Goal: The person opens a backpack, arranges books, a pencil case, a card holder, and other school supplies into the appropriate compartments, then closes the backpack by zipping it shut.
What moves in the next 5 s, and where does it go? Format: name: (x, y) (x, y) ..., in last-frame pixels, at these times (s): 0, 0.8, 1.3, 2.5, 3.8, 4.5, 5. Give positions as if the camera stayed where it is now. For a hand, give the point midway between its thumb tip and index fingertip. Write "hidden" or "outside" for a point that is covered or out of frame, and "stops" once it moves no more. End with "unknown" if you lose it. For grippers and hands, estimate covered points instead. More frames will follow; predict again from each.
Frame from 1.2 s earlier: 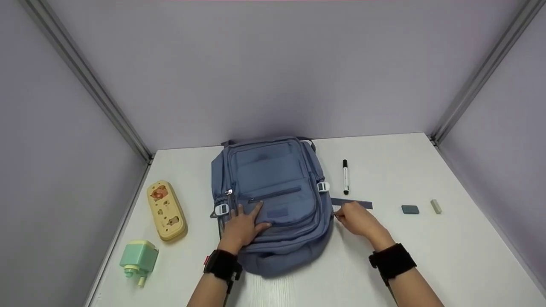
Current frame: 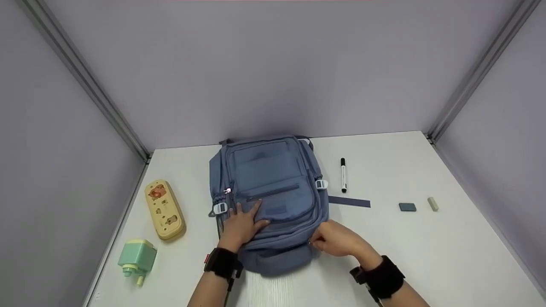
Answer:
left hand: (264, 211) (276, 230) (289, 248) (290, 252) (239, 258) (238, 256) (224, 250)
right hand: (319, 246) (297, 256) (294, 256) (299, 237) (303, 237) (284, 242) (284, 242)

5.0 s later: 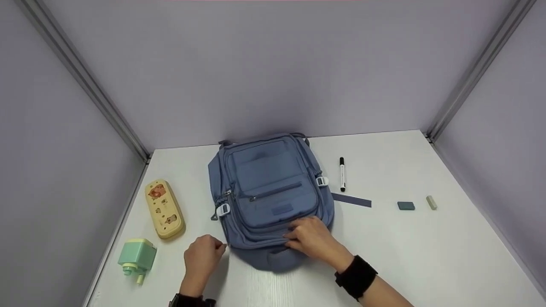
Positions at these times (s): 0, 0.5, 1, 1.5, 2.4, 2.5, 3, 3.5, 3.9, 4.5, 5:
left hand: (224, 249) (217, 238) (213, 225) (212, 220) (211, 214) (211, 212) (221, 194) (223, 194) (226, 200) (228, 213) (229, 221)
right hand: (283, 240) (283, 241) (284, 242) (283, 243) (285, 242) (287, 240) (290, 221) stops

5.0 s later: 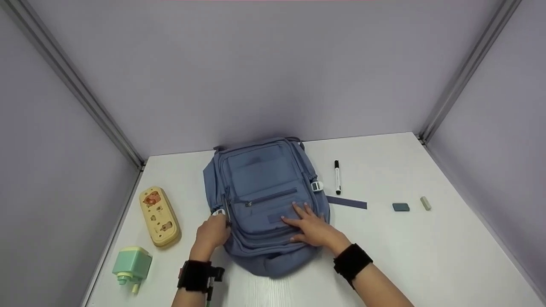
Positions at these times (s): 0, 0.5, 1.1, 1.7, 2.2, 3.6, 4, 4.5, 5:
left hand: (225, 227) (229, 224) (233, 235) (242, 246) (248, 244) (246, 237) (245, 235) (244, 235) (250, 238)

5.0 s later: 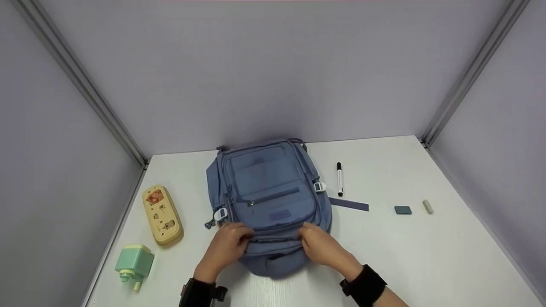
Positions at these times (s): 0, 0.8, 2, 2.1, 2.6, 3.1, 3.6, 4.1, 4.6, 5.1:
left hand: (252, 238) (285, 233) (280, 240) (280, 241) (287, 241) (286, 242) (285, 243) (282, 245) (282, 246) unknown
right hand: (298, 239) (293, 234) (321, 218) (320, 218) (322, 215) (321, 203) (320, 198) (321, 205) (320, 188) unknown

